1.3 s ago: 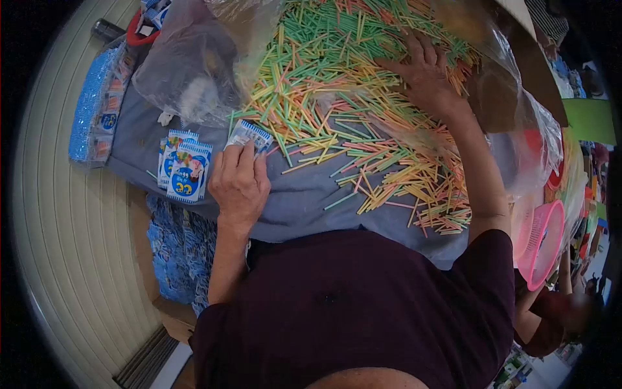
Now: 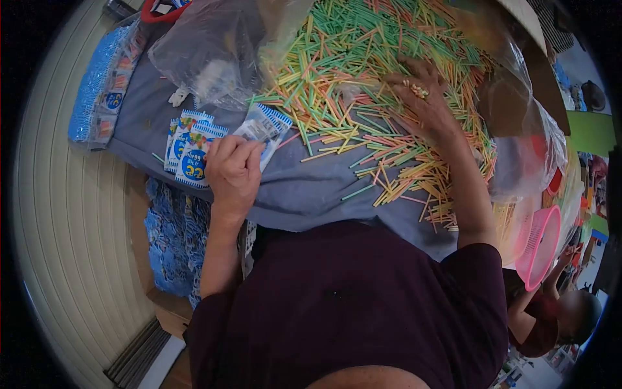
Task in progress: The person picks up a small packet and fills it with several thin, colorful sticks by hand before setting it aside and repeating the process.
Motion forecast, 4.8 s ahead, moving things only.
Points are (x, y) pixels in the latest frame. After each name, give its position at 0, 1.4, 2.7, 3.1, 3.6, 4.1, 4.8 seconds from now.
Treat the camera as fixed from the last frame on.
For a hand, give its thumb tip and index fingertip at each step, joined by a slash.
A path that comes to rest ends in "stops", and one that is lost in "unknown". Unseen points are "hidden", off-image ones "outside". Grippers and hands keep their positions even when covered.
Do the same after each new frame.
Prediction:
blue and white candy packet: (260, 130) (364, 86) (197, 157) stops
blue and white candy packet: hidden (253, 138) (267, 132) (268, 129) (265, 127) stops
bunch of yellow and orange sticks: (417, 89) (408, 78) hidden hidden hidden hidden hidden
bunch of multicolored sticks: hidden hidden hidden hidden hidden (465, 87) (443, 96)
left hand: (257, 146)/(255, 143) (361, 99)/(364, 85) (257, 144)/(249, 122) (276, 146)/(273, 135) (265, 133)/(263, 137) (268, 147)/(270, 141) (254, 153)/(258, 142)
right hand: (394, 90)/(390, 81) (377, 78)/(345, 55) (454, 117)/(440, 91) (445, 123)/(444, 108) (408, 120)/(416, 100) (444, 78)/(436, 71) (429, 87)/(418, 71)

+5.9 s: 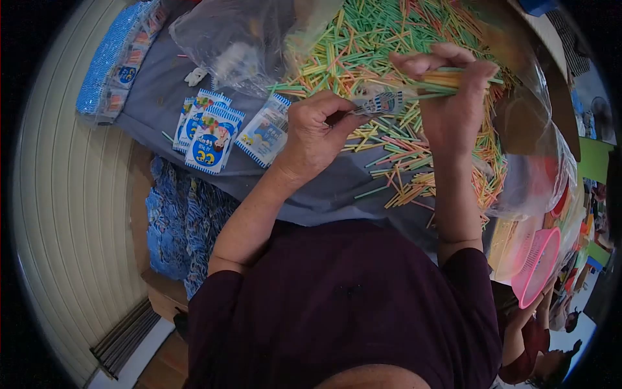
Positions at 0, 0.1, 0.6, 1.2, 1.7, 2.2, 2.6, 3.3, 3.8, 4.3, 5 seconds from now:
blue and white candy packet: (374, 104) (375, 104) (372, 97) (376, 105) (220, 126) (220, 144) stops
blue and white candy packet: (265, 131) (265, 131) (265, 131) (265, 131) (265, 131) (281, 121) (277, 115) (280, 121) (317, 118) (405, 94) (422, 80)
bunch of multicolored sticks: (455, 81) (464, 80) (413, 96) hidden hidden hidden hidden hidden hidden hidden hidden
bunch of green and yellow sticks: hidden hidden hidden hidden hidden hidden hidden (474, 68) (492, 75) (486, 91) (476, 80)
left hand: (360, 119)/(353, 113) (363, 119)/(354, 115) (372, 115)/(361, 107) (378, 111)/(388, 102) (232, 123)/(222, 108) (285, 137)/(284, 137) (278, 123)/(277, 125) (280, 145)/(284, 135) (312, 128)/(308, 124) (395, 107)/(394, 99) (417, 91)/(417, 79)
right hand: (492, 67)/(420, 53) (514, 74)/(442, 51) (389, 84)/(355, 81) (411, 112)/(384, 78) (423, 74)/(438, 66) (435, 78)/(443, 66) (436, 74)/(442, 62) (450, 66)/(448, 71) (481, 58)/(465, 72) (496, 76)/(423, 64) (457, 58)/(410, 25)

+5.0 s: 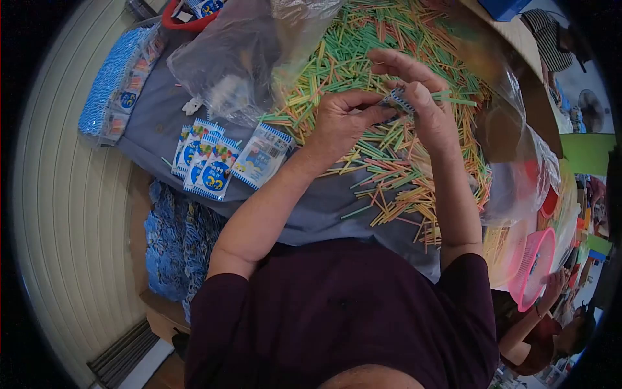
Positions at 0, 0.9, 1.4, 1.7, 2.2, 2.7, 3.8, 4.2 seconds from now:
blue and white candy packet: (394, 103) (380, 103) (367, 112) (354, 110) (322, 136) (208, 172) (203, 178) (203, 178)
blue and white candy packet: (262, 156) (262, 156) (262, 156) (262, 156) (262, 156) (262, 156) (268, 147) (270, 146)
left hand: (389, 114)/(390, 103) (372, 108)/(376, 104) (362, 106)/(366, 102) (346, 103)/(354, 97) (327, 143)/(324, 118) (207, 178)/(194, 152) (273, 166)/(268, 163) (273, 161)/(272, 161)
right hand: (415, 81)/(377, 54) (399, 74)/(387, 44) (386, 93)/(375, 52) (369, 90)/(353, 72) (354, 135)/(352, 125) (318, 185)/(306, 180) (395, 81)/(397, 77) (420, 84)/(422, 69)

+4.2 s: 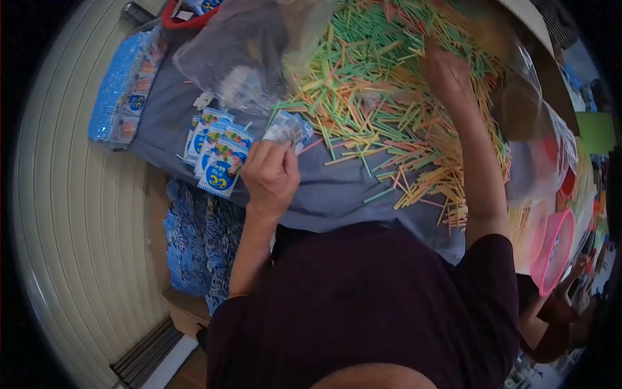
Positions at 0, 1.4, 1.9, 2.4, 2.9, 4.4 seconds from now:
blue and white candy packet: (287, 133) (290, 130) (287, 127) (286, 128) (283, 132) (350, 112)
left hand: (291, 148)/(290, 148) (301, 152)/(298, 142) (290, 145)/(283, 138) (288, 145)/(282, 136) (280, 146)/(274, 143) (330, 130)/(328, 118)
right hand: (433, 62)/(433, 48) (465, 195)/(469, 191) (459, 212)/(461, 207) (462, 210)/(462, 203) (457, 149)/(453, 140) (420, 65)/(382, 87)

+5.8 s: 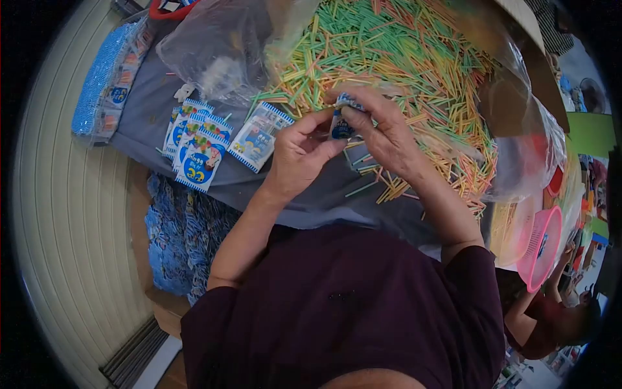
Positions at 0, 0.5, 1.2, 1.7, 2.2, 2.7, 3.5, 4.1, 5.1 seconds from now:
blue and white candy packet: (345, 117) (211, 149) stops
blue and white candy packet: (259, 136) (259, 136) (253, 127) (262, 119) (270, 119) (273, 120) (370, 92) (386, 70) (371, 91)
bunch of green sticks: hidden hidden hidden (384, 29) (399, 30) (426, 29) (417, 83) (413, 60) hidden
left hand: (341, 135)/(342, 119) (214, 155)/(210, 143) (267, 147)/(266, 148) (270, 138)/(271, 134) (268, 137)/(271, 132) (267, 141)/(268, 133) (375, 107)/(373, 94) (375, 76)/(377, 67) (363, 114)/(362, 87)
right hand: (346, 112)/(333, 92) (384, 63)/(381, 46) (384, 33)/outside (384, 42)/(387, 27) (376, 42)/(378, 35) (397, 26)/(381, 30) (385, 81)/(355, 75) (429, 22)/(369, 36) (385, 79)/(377, 64)

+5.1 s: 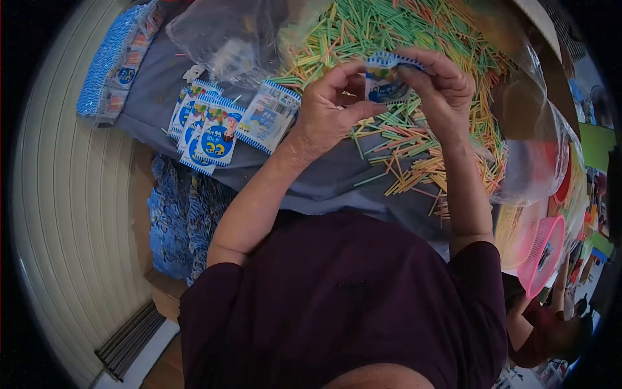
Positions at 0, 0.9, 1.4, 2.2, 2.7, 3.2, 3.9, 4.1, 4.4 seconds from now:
blue and white candy packet: (389, 80) (344, 129) (341, 123) (280, 148) (217, 131) stops
blue and white candy packet: (267, 117) (267, 117) (267, 117) (267, 117) (267, 117) (277, 109) (280, 102) (280, 102) (276, 105)
bunch of green sticks: hidden hidden hidden hidden hidden hidden hidden (423, 45) (456, 36)
left hand: (379, 103)/(379, 75) (314, 137)/(326, 121) (323, 135)/(325, 125) (269, 166)/(263, 157) (215, 139)/(205, 126) (289, 128)/(277, 106) (281, 111)/(280, 110) (278, 115)/(280, 111) (275, 119)/(276, 113)
right hand: (403, 69)/(396, 54) (403, 114)/(393, 102) (404, 99)/(405, 66) (332, 143)/(326, 112) (400, 102)/(399, 89) (423, 62)/(434, 56) (416, 60)/(423, 51) (420, 60)/(428, 50) (439, 48)/(436, 46)

